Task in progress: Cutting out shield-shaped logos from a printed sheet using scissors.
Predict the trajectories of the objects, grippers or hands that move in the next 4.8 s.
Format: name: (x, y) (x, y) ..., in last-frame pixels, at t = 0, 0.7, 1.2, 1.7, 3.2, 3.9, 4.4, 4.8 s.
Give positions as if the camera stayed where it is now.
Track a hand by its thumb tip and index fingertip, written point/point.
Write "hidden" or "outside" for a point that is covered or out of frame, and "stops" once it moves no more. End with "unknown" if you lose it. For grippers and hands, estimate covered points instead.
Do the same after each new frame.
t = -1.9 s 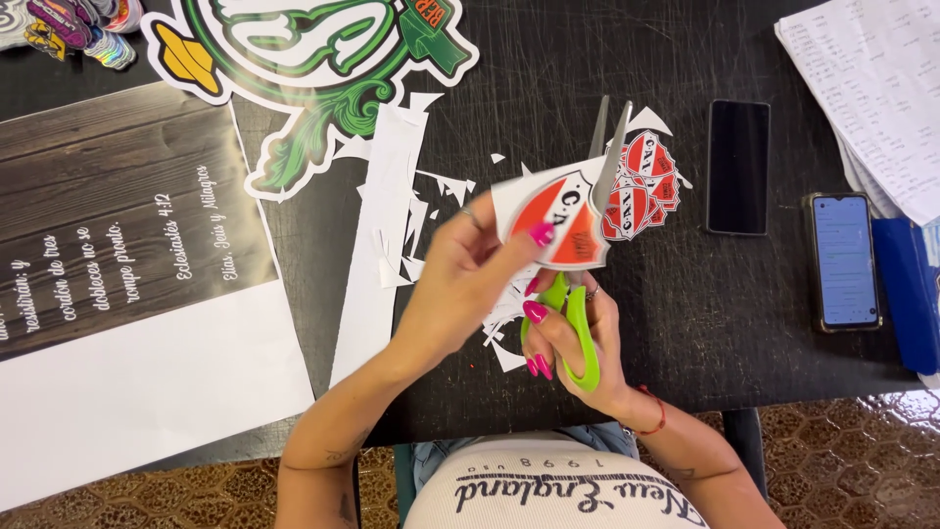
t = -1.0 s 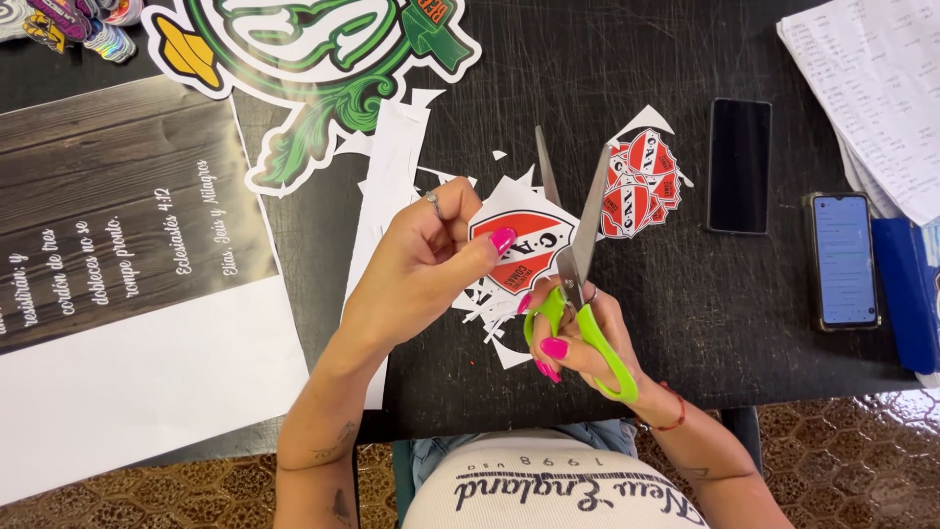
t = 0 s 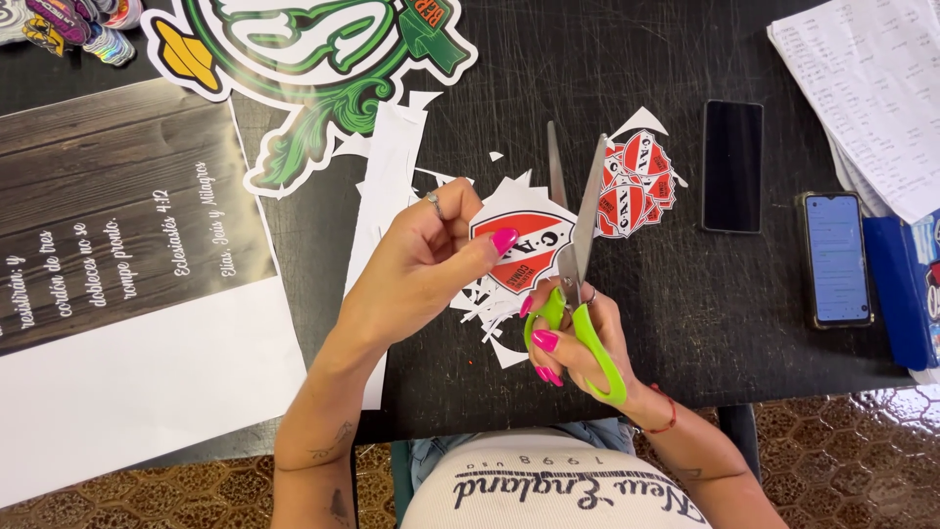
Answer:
green-handled scissors: (571, 279) (577, 277) (565, 273) (561, 275) (548, 283) (545, 285) (559, 294) (555, 297)
red and white shield logo cutout: (523, 247) (538, 247) (522, 193) (510, 215) (491, 222) (484, 227) (507, 260) (501, 267)
left hand: (495, 253)/(489, 253) (528, 260)/(517, 256) (515, 192)/(503, 202) (512, 225)/(491, 228) (491, 225)/(478, 229) (483, 232)/(471, 233) (490, 260)/(482, 266) (485, 269)/(477, 272)
right hand: (541, 335)/(528, 310) (540, 320)/(531, 304) (530, 325)/(521, 303) (536, 336)/(524, 296) (526, 343)/(518, 324) (524, 347)/(519, 331) (529, 346)/(527, 321) (531, 350)/(525, 326)

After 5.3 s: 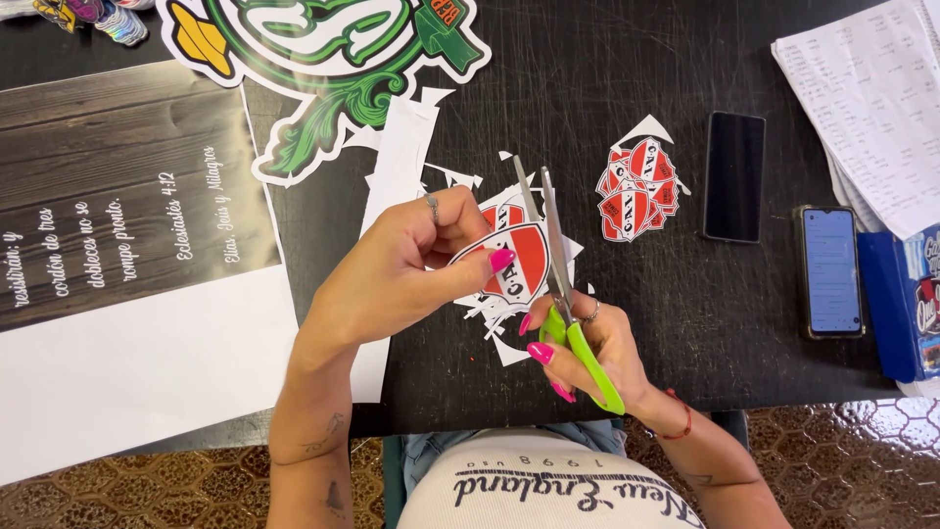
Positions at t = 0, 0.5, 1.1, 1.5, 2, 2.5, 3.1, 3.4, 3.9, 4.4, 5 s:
green-handled scissors: (560, 297) (552, 298) (542, 297) (607, 233) (701, 185) (664, 218) (580, 235) (576, 230) (560, 231) (560, 238) (559, 250)
red and white shield logo cutout: (507, 264) (495, 272) (484, 276) (506, 248) (629, 214) stops
red and white shield logo cutout: (502, 217) (502, 217) (502, 217) (508, 221) (511, 222) (487, 190) (544, 133) (544, 157) (525, 155) (516, 162) (503, 168)
left hand: (494, 262)/(490, 266) (482, 271)/(461, 272) (468, 272)/(436, 272) (505, 243)/(483, 250) (520, 246)/(488, 190) (480, 196)/(468, 187) (514, 144)/(512, 172) (516, 173)/(515, 188) (488, 164)/(487, 191) (489, 176)/(504, 183) (483, 178)/(499, 194)
right hand: (538, 352)/(530, 330) (529, 351)/(530, 338) (525, 352)/(525, 343) (580, 263)/(560, 246) (658, 211)/(689, 184) (623, 241)/(640, 211) (560, 280)/(547, 236) (550, 283)/(541, 228) (538, 287)/(527, 236) (532, 284)/(530, 251) (529, 288)/(528, 266)

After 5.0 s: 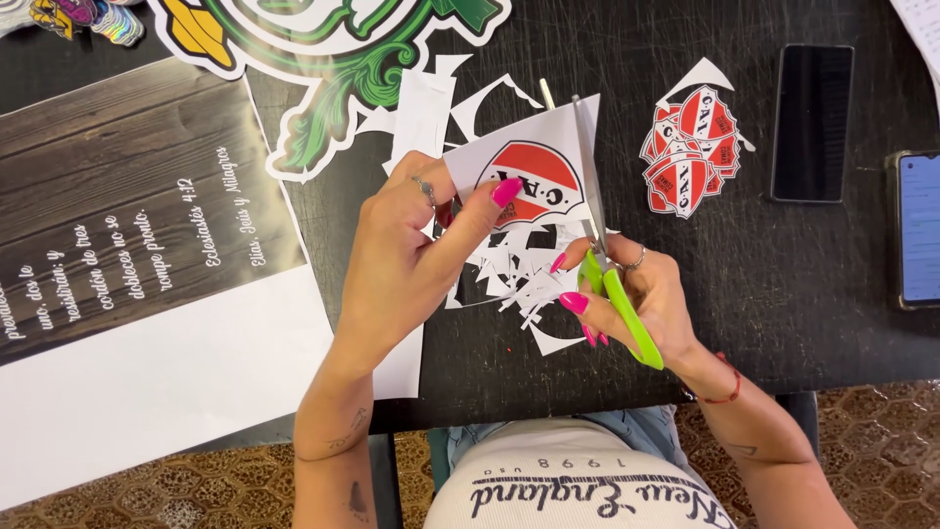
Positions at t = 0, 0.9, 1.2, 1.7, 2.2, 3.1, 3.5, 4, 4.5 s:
green-handled scissors: (599, 250) (595, 259) (597, 260) (595, 262) (589, 263) (583, 270) (586, 269) (582, 275) (571, 278)
red and white shield logo cutout: (529, 184) (515, 198) (533, 221) (520, 226) (509, 232) (496, 245) (506, 261) (497, 270) (484, 280)
left hand: (505, 190)/(526, 203) (485, 203)/(507, 213) (504, 222)/(463, 262) (491, 227)/(493, 261) (486, 233)/(459, 270) (478, 244)/(429, 276) (494, 256)/(420, 279) (480, 263)/(426, 299) (475, 273)/(397, 286)
right hand: (566, 295)/(565, 269) (565, 307)/(565, 282) (558, 309)/(562, 272) (559, 306)/(566, 285) (559, 311)/(562, 285) (558, 318)/(558, 296) (557, 320)/(565, 295) (556, 325)/(564, 304) (553, 328)/(551, 306)

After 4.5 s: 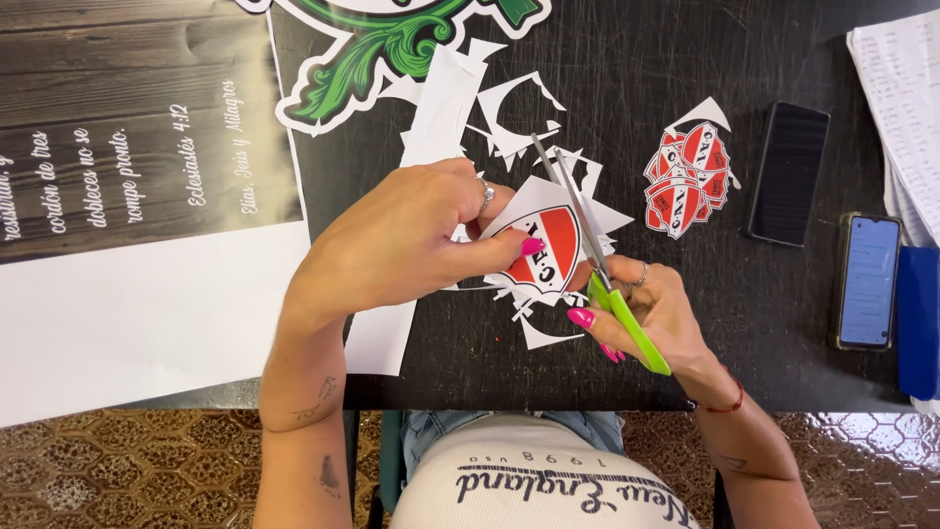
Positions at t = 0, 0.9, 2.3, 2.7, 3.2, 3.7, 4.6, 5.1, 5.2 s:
green-handled scissors: (598, 269) (644, 234) (633, 239) (642, 239) (640, 245) (636, 251) (647, 252) (640, 258) (638, 259)
red and white shield logo cutout: (539, 250) (610, 178) (653, 152) (660, 148) (650, 152) (648, 155) (637, 188) (630, 196) (627, 197)
left hand: (527, 243)/(449, 242) (590, 182)/(583, 181) (620, 166)/(610, 174) (625, 164)/(615, 173) (610, 170)/(603, 176) (612, 167)/(603, 175) (599, 198)/(593, 204) (587, 201)/(574, 212) (585, 202)/(560, 217)
right hand: (573, 314)/(572, 294) (597, 272)/(599, 255) (595, 281)/(596, 241) (598, 282)/(595, 243) (600, 293)/(595, 261) (595, 297)/(591, 272) (608, 301)/(603, 269) (605, 309)/(600, 281) (603, 306)/(601, 284)

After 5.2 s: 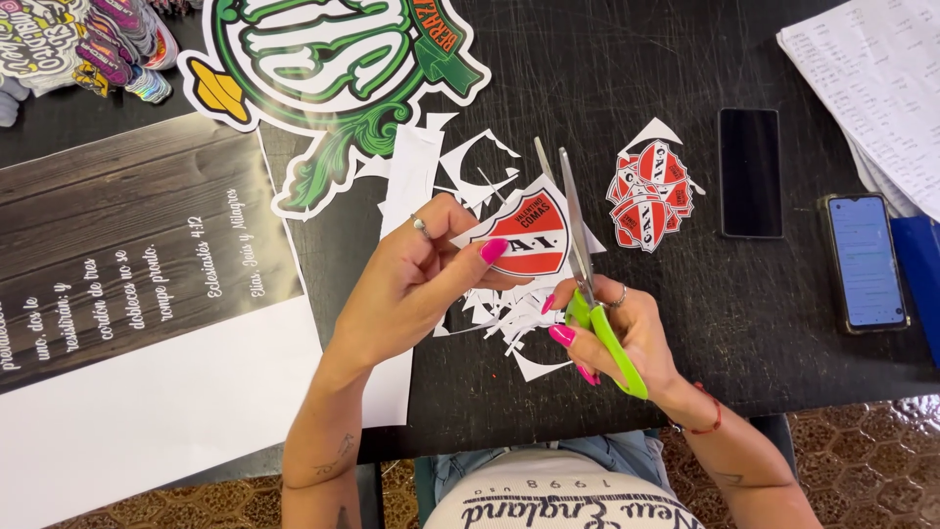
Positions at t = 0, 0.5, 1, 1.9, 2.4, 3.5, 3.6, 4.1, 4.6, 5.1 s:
green-handled scissors: (583, 282) (581, 294) (582, 302) (582, 299) (576, 293) (585, 269) (578, 273) stops
red and white shield logo cutout: (526, 237) (513, 250) (508, 261) (517, 282) (513, 280) (515, 202) (513, 204) (512, 213) (514, 216) (523, 218)
left hand: (491, 247)/(475, 263) (482, 256)/(463, 272) (475, 263)/(456, 278) (486, 280)/(465, 288) (484, 281)/(467, 290) (531, 237)/(537, 218) (527, 238)/(533, 222) (524, 246)/(525, 240) (526, 250)/(526, 241) (540, 253)/(546, 238)
right hand: (559, 330)/(556, 309) (556, 340)/(557, 320) (556, 349)/(553, 327) (555, 342)/(557, 323) (555, 341)/(555, 321) (555, 322)/(555, 283) (551, 324)/(549, 288) (553, 329)/(549, 290) (551, 324)/(551, 295) (548, 322)/(547, 303)

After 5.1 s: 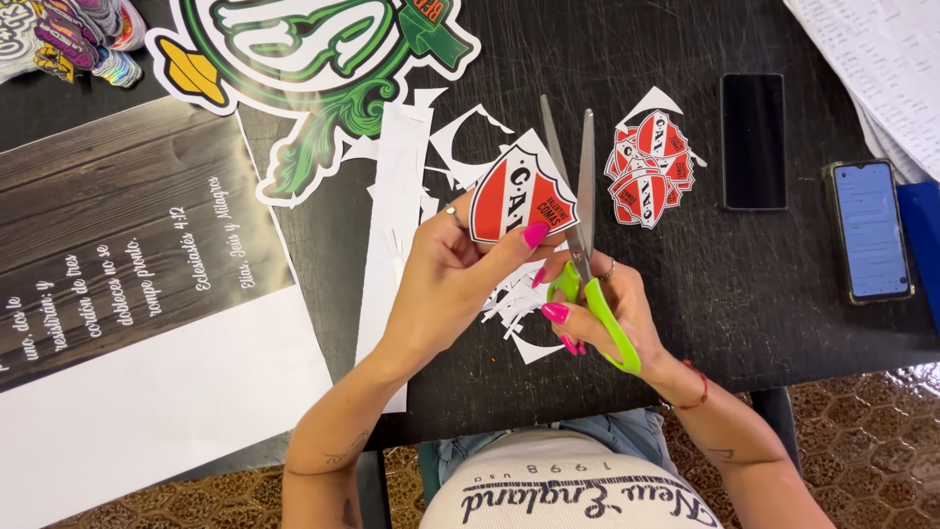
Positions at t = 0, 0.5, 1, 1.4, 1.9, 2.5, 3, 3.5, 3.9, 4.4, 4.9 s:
green-handled scissors: (580, 260) (580, 247) (576, 270) (575, 272) (574, 278) (576, 285) (580, 277) (577, 266) (569, 268) (564, 287) (565, 290)
red and white shield logo cutout: (519, 198) (530, 196) (507, 227) (504, 232) (501, 238) (516, 240) (529, 230) (541, 217) (530, 216) (506, 251) (505, 258)
left hand: (537, 236)/(544, 219) (540, 227)/(551, 207) (506, 268)/(513, 254) (502, 271)/(507, 264) (507, 273)/(504, 272) (525, 280)/(520, 278) (541, 268)/(549, 255) (562, 260)/(562, 238) (531, 219)/(519, 232) (498, 261)/(489, 263) (500, 269)/(490, 273)
right hand: (548, 305)/(546, 285) (539, 294)/(547, 280) (572, 334)/(555, 295) (572, 338)/(554, 299) (571, 342)/(558, 308) (554, 342)/(542, 307) (550, 332)/(540, 308) (545, 314)/(539, 296) (534, 318)/(525, 289) (543, 348)/(532, 306) (542, 347)/(534, 313)

